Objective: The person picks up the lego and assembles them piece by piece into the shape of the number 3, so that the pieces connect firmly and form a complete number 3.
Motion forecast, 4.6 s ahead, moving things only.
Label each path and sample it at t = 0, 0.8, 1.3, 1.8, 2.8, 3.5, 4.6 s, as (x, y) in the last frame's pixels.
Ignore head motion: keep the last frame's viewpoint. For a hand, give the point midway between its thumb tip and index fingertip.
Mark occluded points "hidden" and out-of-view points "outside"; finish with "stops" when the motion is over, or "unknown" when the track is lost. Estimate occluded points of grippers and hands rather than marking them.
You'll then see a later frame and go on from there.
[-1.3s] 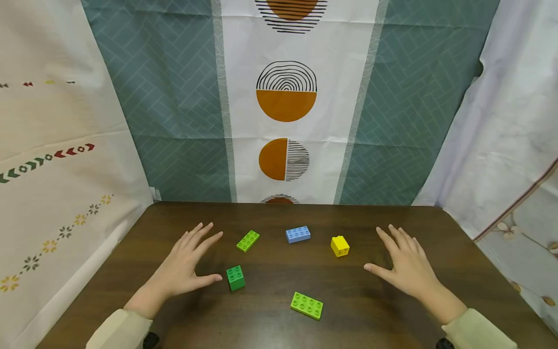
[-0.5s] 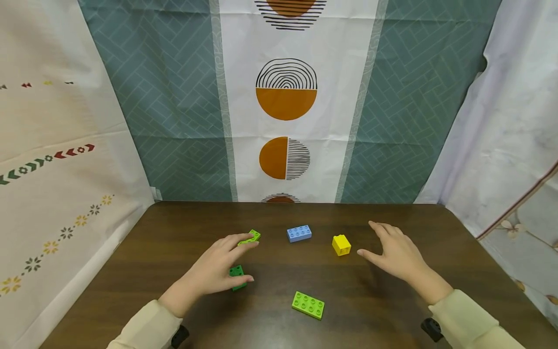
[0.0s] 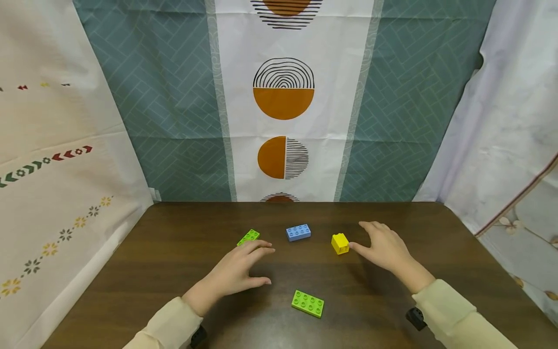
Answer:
lime green flat lego plate: (308, 303) (308, 303) (308, 303) (309, 303) (304, 299) (299, 283) (297, 275)
yellow square lego brick: (340, 243) (340, 243) (339, 242) (338, 241) (340, 239) (337, 239) (322, 248)
left hand: (270, 267) (288, 284) (297, 294) (301, 299) (295, 299) (288, 284) (287, 277)
right hand: (354, 235) (341, 236) (337, 238) (335, 241) (337, 240) (335, 239) (321, 248)

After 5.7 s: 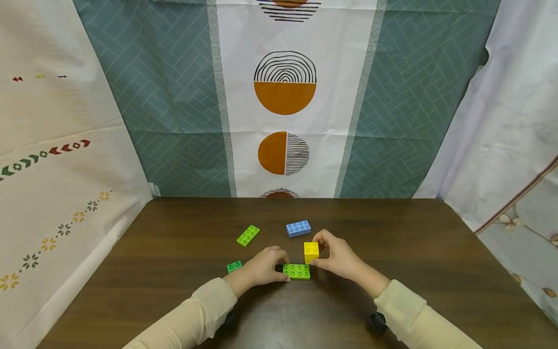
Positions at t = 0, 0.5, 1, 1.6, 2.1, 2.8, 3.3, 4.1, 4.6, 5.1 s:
yellow square lego brick: (311, 252) (307, 260) (305, 264) stops
left hand: (287, 274) (286, 275) (286, 275) (287, 274) (287, 273) (288, 274) (289, 274) (288, 257) (294, 230) (295, 226)
right hand: (310, 254) (305, 262) (303, 266) stops

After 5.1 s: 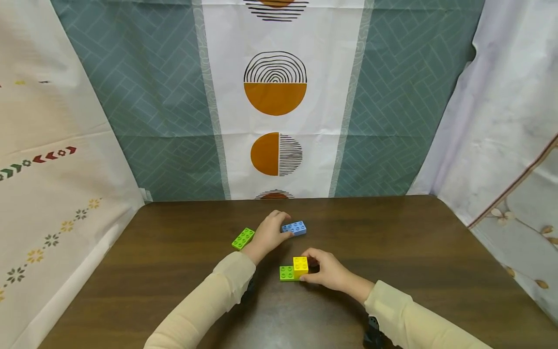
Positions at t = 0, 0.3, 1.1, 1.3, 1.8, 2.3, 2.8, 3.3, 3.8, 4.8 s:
light blue long lego brick: (294, 229) (295, 229) (295, 228) (295, 229) (294, 230) (297, 229) (296, 231) (298, 239) (294, 246) (295, 256)
left hand: (289, 227) (292, 228) (291, 230) (291, 231) (290, 232) (292, 230) (292, 232) (293, 241) (289, 249) (291, 258)

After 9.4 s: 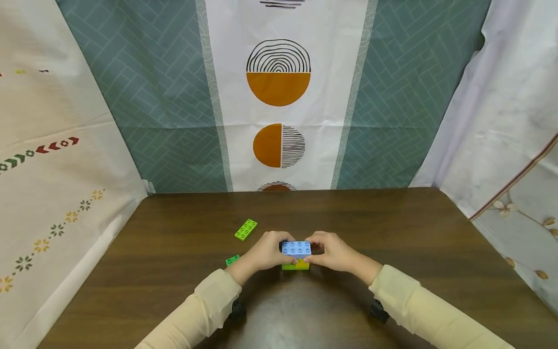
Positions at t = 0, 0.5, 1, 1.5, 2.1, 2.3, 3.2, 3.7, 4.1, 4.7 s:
dark green square lego brick: (233, 260) (233, 260) (233, 260) (233, 260) (233, 260) (233, 260) (233, 260) (239, 271) stops
left hand: (295, 255) (295, 256) (294, 256) (295, 256) (289, 249) (282, 239) (246, 249) (240, 260) (237, 267) (237, 268)

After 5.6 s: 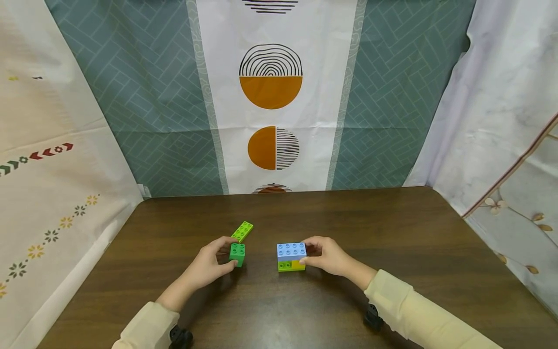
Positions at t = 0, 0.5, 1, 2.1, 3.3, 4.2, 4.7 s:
dark green square lego brick: (237, 254) (249, 249) (260, 244) (287, 236) (296, 241) stops
left hand: (235, 253) (246, 250) (258, 246) (285, 238) (294, 245) stops

